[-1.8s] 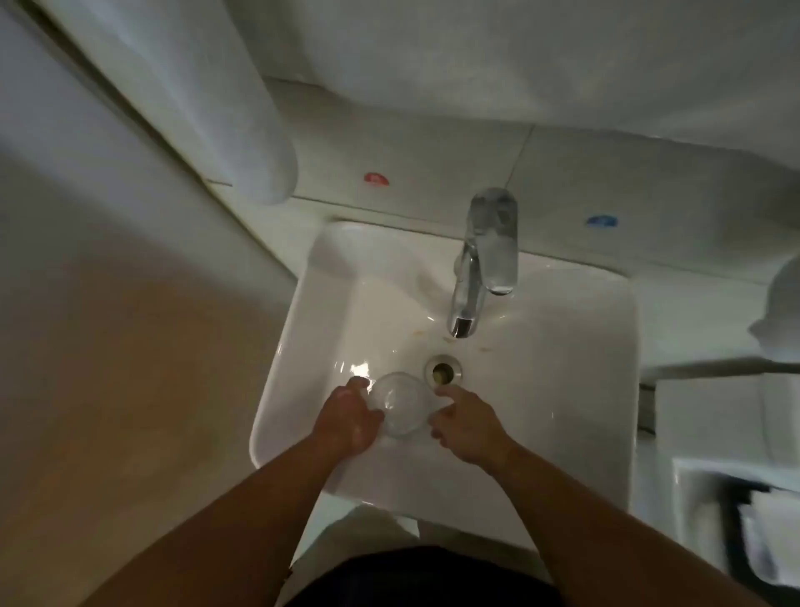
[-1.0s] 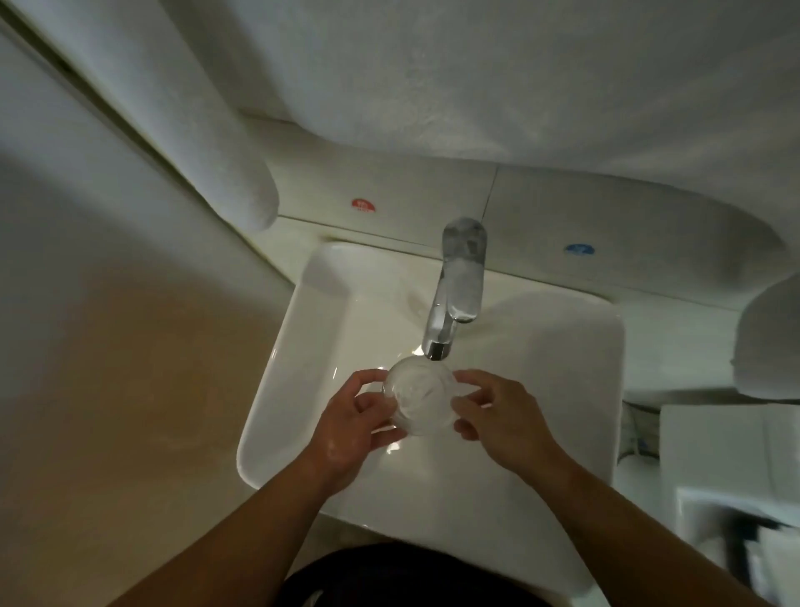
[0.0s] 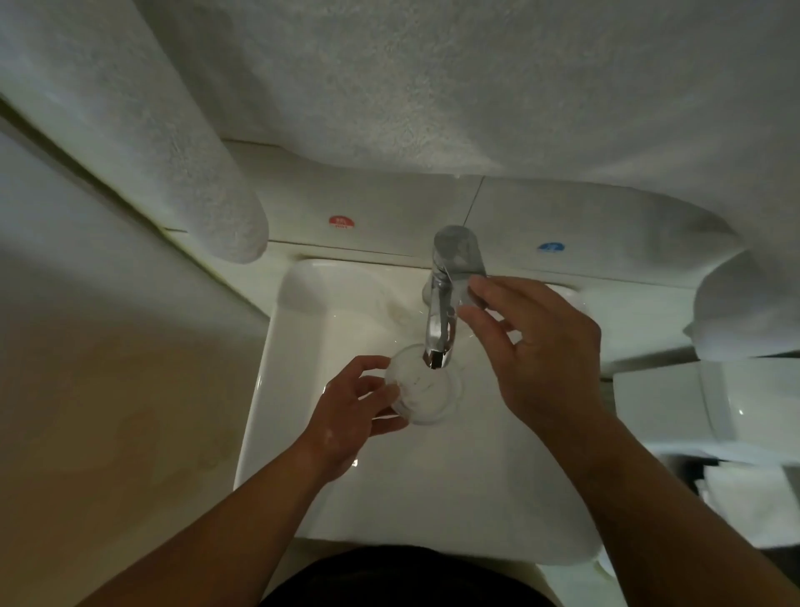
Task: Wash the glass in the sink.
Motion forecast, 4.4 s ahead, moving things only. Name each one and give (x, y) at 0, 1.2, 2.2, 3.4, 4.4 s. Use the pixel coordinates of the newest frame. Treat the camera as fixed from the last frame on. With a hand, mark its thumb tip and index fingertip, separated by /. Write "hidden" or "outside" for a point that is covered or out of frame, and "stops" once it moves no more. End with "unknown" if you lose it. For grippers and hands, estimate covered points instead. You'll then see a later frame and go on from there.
clear drinking glass: (422, 384) (410, 388) (398, 387) stops
left hand: (397, 388)/(397, 370) (390, 384)/(385, 365) (391, 408)/(376, 348) (404, 406)/(380, 345) (397, 399)/(377, 344)
right hand: (469, 310)/(479, 285) (432, 396)/(436, 370) (424, 388)/(422, 399) (428, 380)/(422, 375) (422, 386)/(418, 387)

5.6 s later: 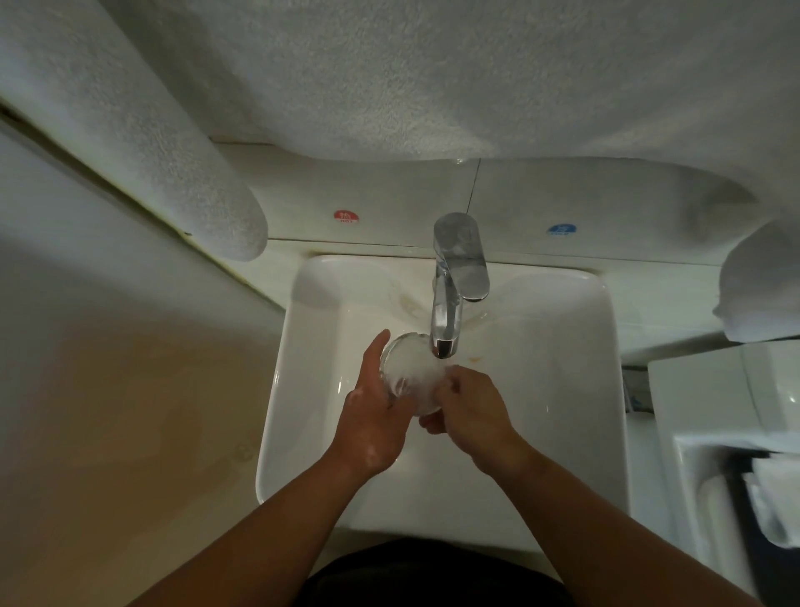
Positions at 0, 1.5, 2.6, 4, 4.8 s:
left hand: (419, 379)/(386, 329) (427, 391)/(390, 329) (420, 386)/(390, 337) (408, 415)/(403, 351) (420, 395)/(393, 341)
right hand: (440, 378)/(424, 388) (446, 370)/(436, 387) (443, 372)/(441, 385) (443, 385)/(436, 383) (445, 371)/(437, 396)

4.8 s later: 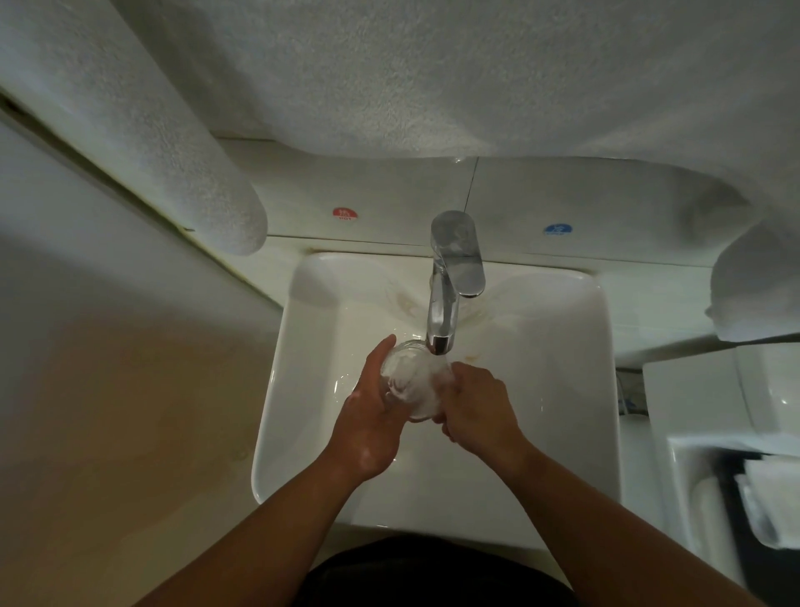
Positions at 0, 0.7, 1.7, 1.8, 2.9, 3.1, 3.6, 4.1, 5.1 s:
clear drinking glass: (415, 379) (416, 380) (417, 386) (414, 384) (429, 386) (430, 390) (425, 390) (421, 392) (405, 382)
left hand: (416, 392)/(390, 338) (413, 389)/(394, 336) (421, 407)/(401, 350) (421, 410)/(401, 350) (417, 369)/(412, 343) (434, 408)/(416, 350) (426, 376)/(413, 350) (426, 385)/(410, 353) (411, 402)/(391, 348)
right hand: (441, 369)/(433, 393) (439, 383)/(433, 377) (430, 382)/(434, 390) (435, 371)/(436, 387) (455, 382)/(447, 396) (460, 385)/(449, 401) (450, 383)/(441, 401) (449, 389)/(435, 402) (423, 400)/(418, 381)

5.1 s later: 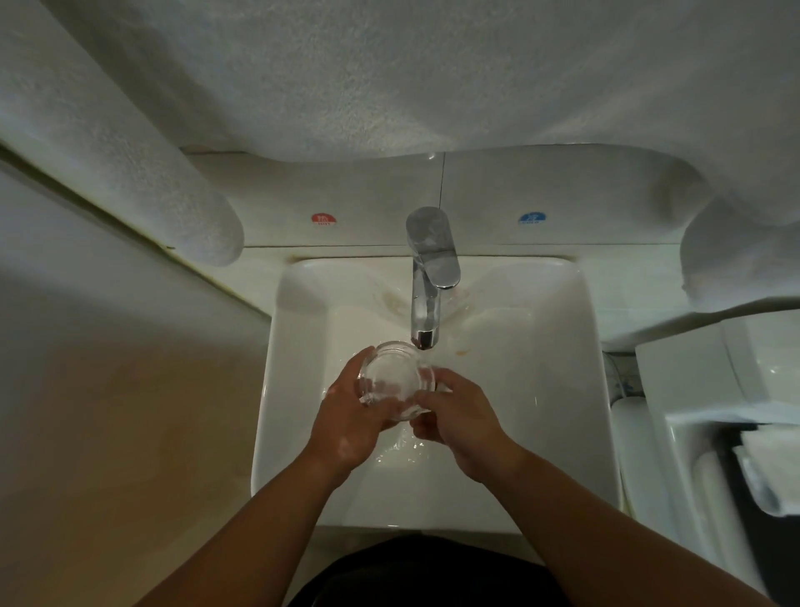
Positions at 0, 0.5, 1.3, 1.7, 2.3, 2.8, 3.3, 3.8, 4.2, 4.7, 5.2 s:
clear drinking glass: (396, 380) (413, 384) (416, 379) (417, 381) (415, 377) (405, 372) (407, 379) (410, 381) (411, 380) (415, 389) (419, 387)
left hand: (403, 399)/(380, 348) (403, 367)/(394, 359) (389, 353)/(395, 339) (394, 357)/(403, 340) (409, 387)/(398, 340) (422, 376)/(390, 325) (398, 394)/(396, 349) (403, 400)/(405, 351) (405, 392)/(408, 347) (399, 406)/(415, 358) (402, 406)/(417, 354)
right hand: (415, 397)/(408, 378) (439, 384)/(430, 368) (440, 371)/(435, 361) (444, 378)/(440, 366) (436, 370)/(430, 367) (404, 391)/(389, 386) (424, 355)/(416, 371) (406, 357)/(420, 366) (389, 365)/(418, 373) (388, 376)/(415, 375) (388, 373)/(430, 359)

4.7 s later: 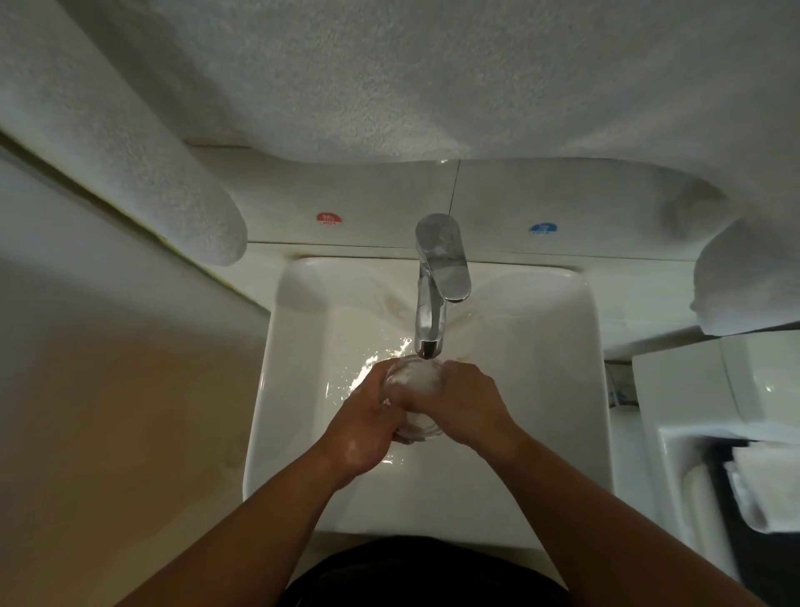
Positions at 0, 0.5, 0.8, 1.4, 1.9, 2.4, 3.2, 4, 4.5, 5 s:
clear drinking glass: (415, 397) (419, 395) (411, 385) (400, 379) (404, 377) (406, 379) (409, 382) (410, 385) (405, 376) (409, 390)
left hand: (398, 414)/(416, 365) (400, 413)/(418, 361) (397, 401)/(408, 348) (399, 381)/(374, 337) (404, 391)/(389, 340) (404, 394)/(389, 339) (427, 397)/(402, 337) (418, 399)/(397, 343) (414, 388)/(383, 340) (409, 396)/(401, 350)
right hand: (389, 383)/(414, 381) (388, 380)/(431, 366) (435, 355)/(431, 382) (403, 381)/(397, 376) (423, 374)/(417, 372) (436, 361)/(429, 377) (439, 362)/(434, 370) (437, 365)/(436, 379) (430, 377)/(429, 369) (435, 374)/(435, 386)

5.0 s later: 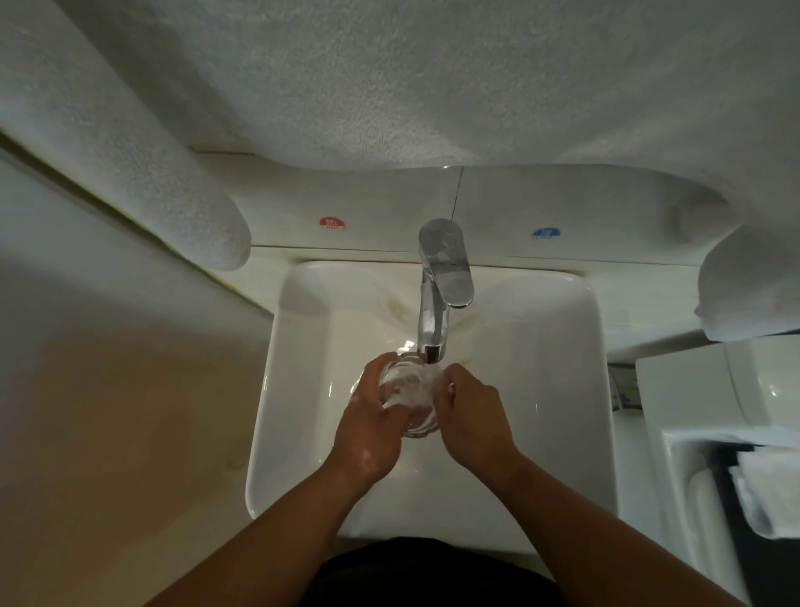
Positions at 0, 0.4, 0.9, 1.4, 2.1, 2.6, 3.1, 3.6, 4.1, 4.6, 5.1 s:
clear drinking glass: (411, 394) (413, 381) (412, 389) (424, 398) (424, 400) (420, 396) (416, 399) (417, 388) (418, 398) (408, 384) (428, 386)
left hand: (411, 400)/(403, 354) (421, 397)/(397, 352) (408, 401)/(403, 348) (418, 413)/(427, 361) (405, 384)/(421, 359) (401, 376)/(413, 357) (398, 377)/(411, 359) (409, 403)/(409, 359) (414, 409)/(418, 360) (407, 379)/(400, 348) (397, 366)/(416, 377)
right hand: (438, 378)/(438, 390) (440, 387)/(434, 384) (441, 368)/(438, 383) (407, 375)/(430, 374) (435, 372)/(441, 382) (408, 397)/(416, 381) (436, 401)/(422, 372) (451, 371)/(436, 388) (441, 396)/(436, 365) (425, 414)/(427, 397) (456, 362)/(450, 382)

